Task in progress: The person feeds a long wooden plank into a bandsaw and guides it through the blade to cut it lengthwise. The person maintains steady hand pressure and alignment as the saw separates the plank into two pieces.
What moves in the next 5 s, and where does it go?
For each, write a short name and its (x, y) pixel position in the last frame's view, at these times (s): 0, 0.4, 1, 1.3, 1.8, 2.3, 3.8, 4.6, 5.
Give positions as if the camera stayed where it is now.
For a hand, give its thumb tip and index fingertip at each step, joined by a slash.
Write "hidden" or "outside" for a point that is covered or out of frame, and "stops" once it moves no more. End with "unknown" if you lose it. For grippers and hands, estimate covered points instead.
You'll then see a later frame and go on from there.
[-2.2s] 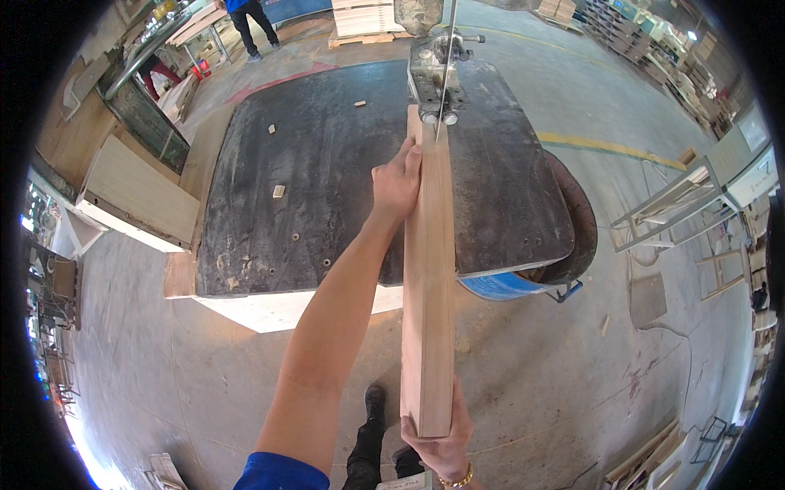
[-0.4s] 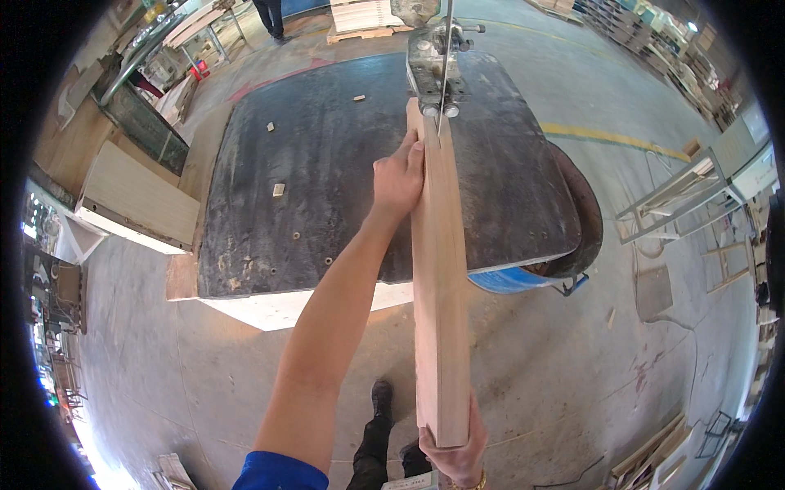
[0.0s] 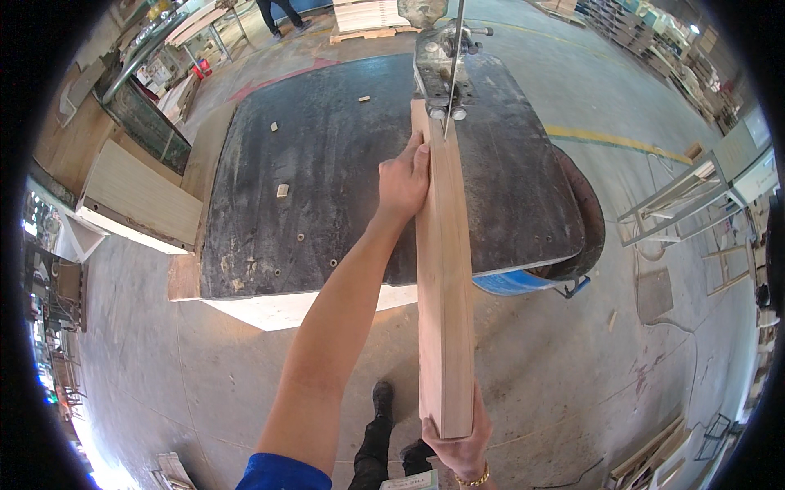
long wooden plank: (445, 262) (445, 262) (441, 262) (440, 261) (441, 259) (437, 256) (437, 250) stops
right hand: (422, 420)/(467, 374) (421, 418)/(467, 372) (418, 410)/(461, 363) (418, 409)/(459, 363) (413, 404)/(457, 361) (408, 404)/(458, 356) (405, 397)/(455, 348) (403, 392)/(453, 340) (402, 389)/(455, 338)

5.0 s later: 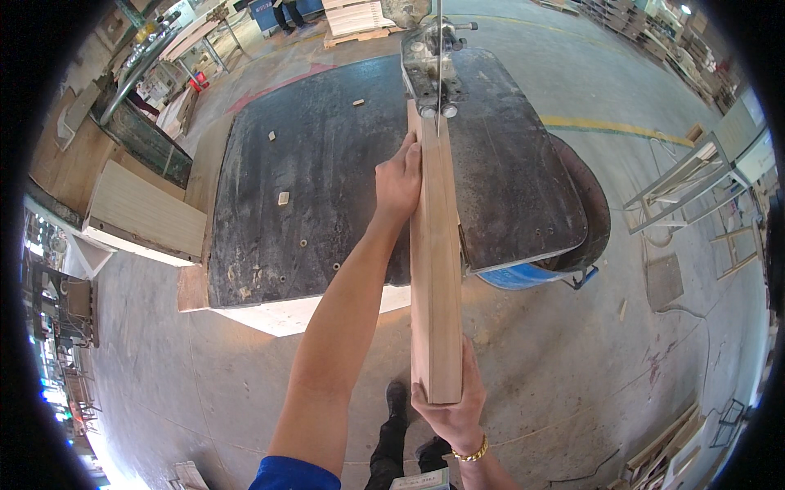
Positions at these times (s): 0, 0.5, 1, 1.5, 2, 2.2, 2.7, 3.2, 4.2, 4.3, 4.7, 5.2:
right hand: (411, 388)/(460, 336) (412, 384)/(460, 334) (411, 383)/(461, 329) (414, 380)/(462, 328) (413, 376)/(462, 323) (413, 374)/(461, 321) (414, 371)/(461, 318) (414, 368)/(461, 315) (420, 388)/(465, 339) (422, 384)/(467, 332) (428, 372)/(470, 319) (432, 386)/(474, 337)

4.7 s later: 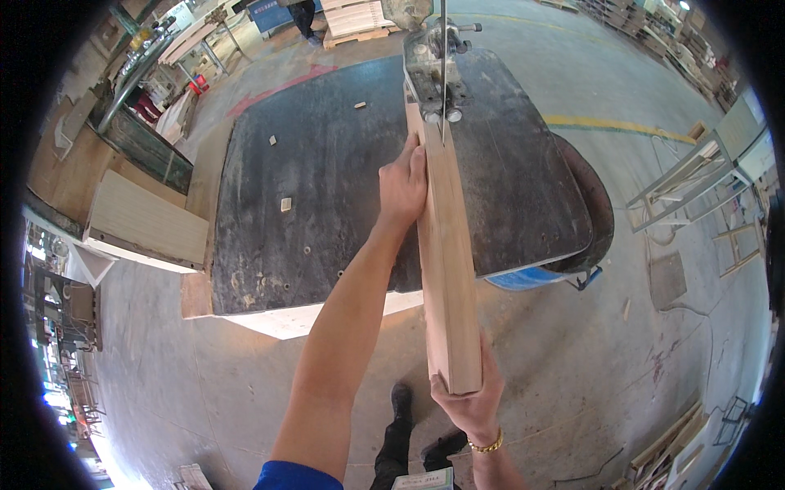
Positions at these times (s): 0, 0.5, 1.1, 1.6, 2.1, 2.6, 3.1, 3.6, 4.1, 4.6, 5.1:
right hand: (433, 377)/(475, 325) (437, 392)/(479, 342) (443, 379)/(482, 329) (438, 372)/(480, 324) (439, 387)/(478, 360) (437, 386)/(483, 363) (437, 384)/(481, 360) (436, 382)/(481, 357) (436, 380)/(481, 356) (437, 378)/(482, 352) (438, 375)/(482, 349)

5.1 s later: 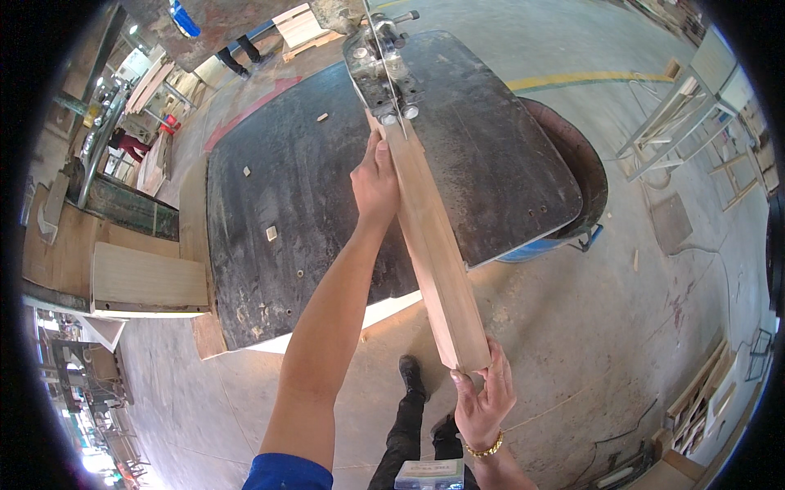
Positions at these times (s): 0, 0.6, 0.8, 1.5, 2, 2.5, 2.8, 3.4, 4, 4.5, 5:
long wooden plank: (432, 236) (430, 236) (431, 235) (428, 233) (426, 232) (424, 231) (424, 229) (422, 229) stops
right hand: (450, 370)/(488, 338) (447, 368)/(486, 335) (447, 368)/(487, 336) (442, 365)/(482, 334) (439, 366)/(480, 333) (436, 365)/(475, 331) (435, 363)/(474, 332) (437, 359)/(471, 328) (431, 358)/(469, 327) (434, 353)/(469, 323) (433, 350)/(468, 320)

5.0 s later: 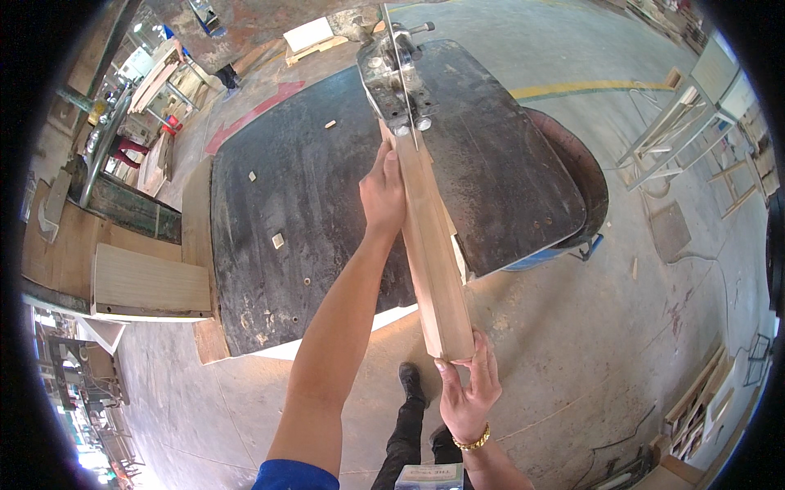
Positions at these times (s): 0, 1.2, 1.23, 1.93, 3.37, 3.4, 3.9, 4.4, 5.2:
long wooden plank: (429, 233) (429, 229) (429, 229) (429, 227) (428, 221) (427, 220) (428, 219) stops
right hand: (439, 358)/(475, 329) (437, 350)/(471, 320) (437, 351)/(472, 320) (434, 349)/(471, 317) (437, 335)/(471, 304) (438, 333)/(471, 304) (437, 331)/(473, 301) (433, 330)/(470, 298) (433, 324)/(470, 291)

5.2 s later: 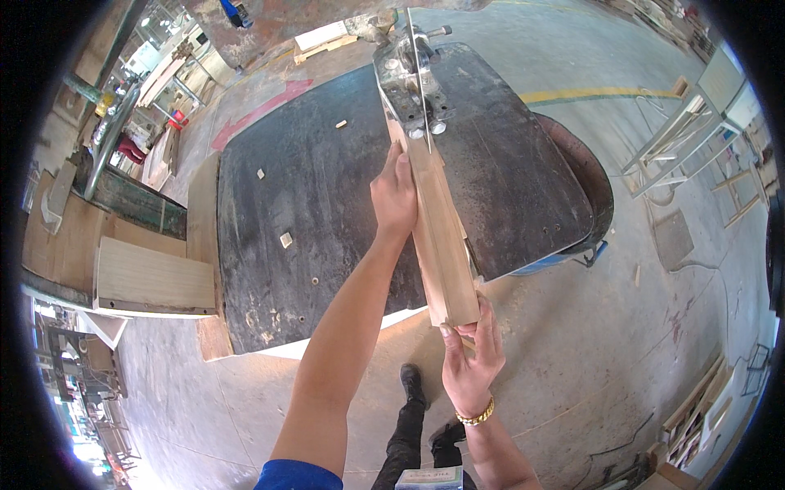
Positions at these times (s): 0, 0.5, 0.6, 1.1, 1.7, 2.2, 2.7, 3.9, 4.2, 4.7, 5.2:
long wooden plank: (438, 217) (437, 214) (437, 215) (437, 214) (423, 194) (417, 195) (416, 192) (416, 189) stops
left hand: (401, 152)/(397, 146) (401, 153)/(398, 145) (400, 154)/(397, 146) (401, 155)/(396, 148) (372, 92)/(373, 87) (376, 81)/(380, 74) (372, 76)/(378, 73) (385, 73)/(384, 68) stops
right hand: (441, 326)/(478, 295) (439, 324)/(479, 292) (438, 324)/(478, 293) (438, 323)/(477, 291) (437, 333)/(479, 321) (432, 355)/(454, 327) (440, 350)/(450, 324) (425, 321)/(441, 326) (425, 319)/(444, 323) (423, 317)/(443, 318) (420, 315)/(443, 313)

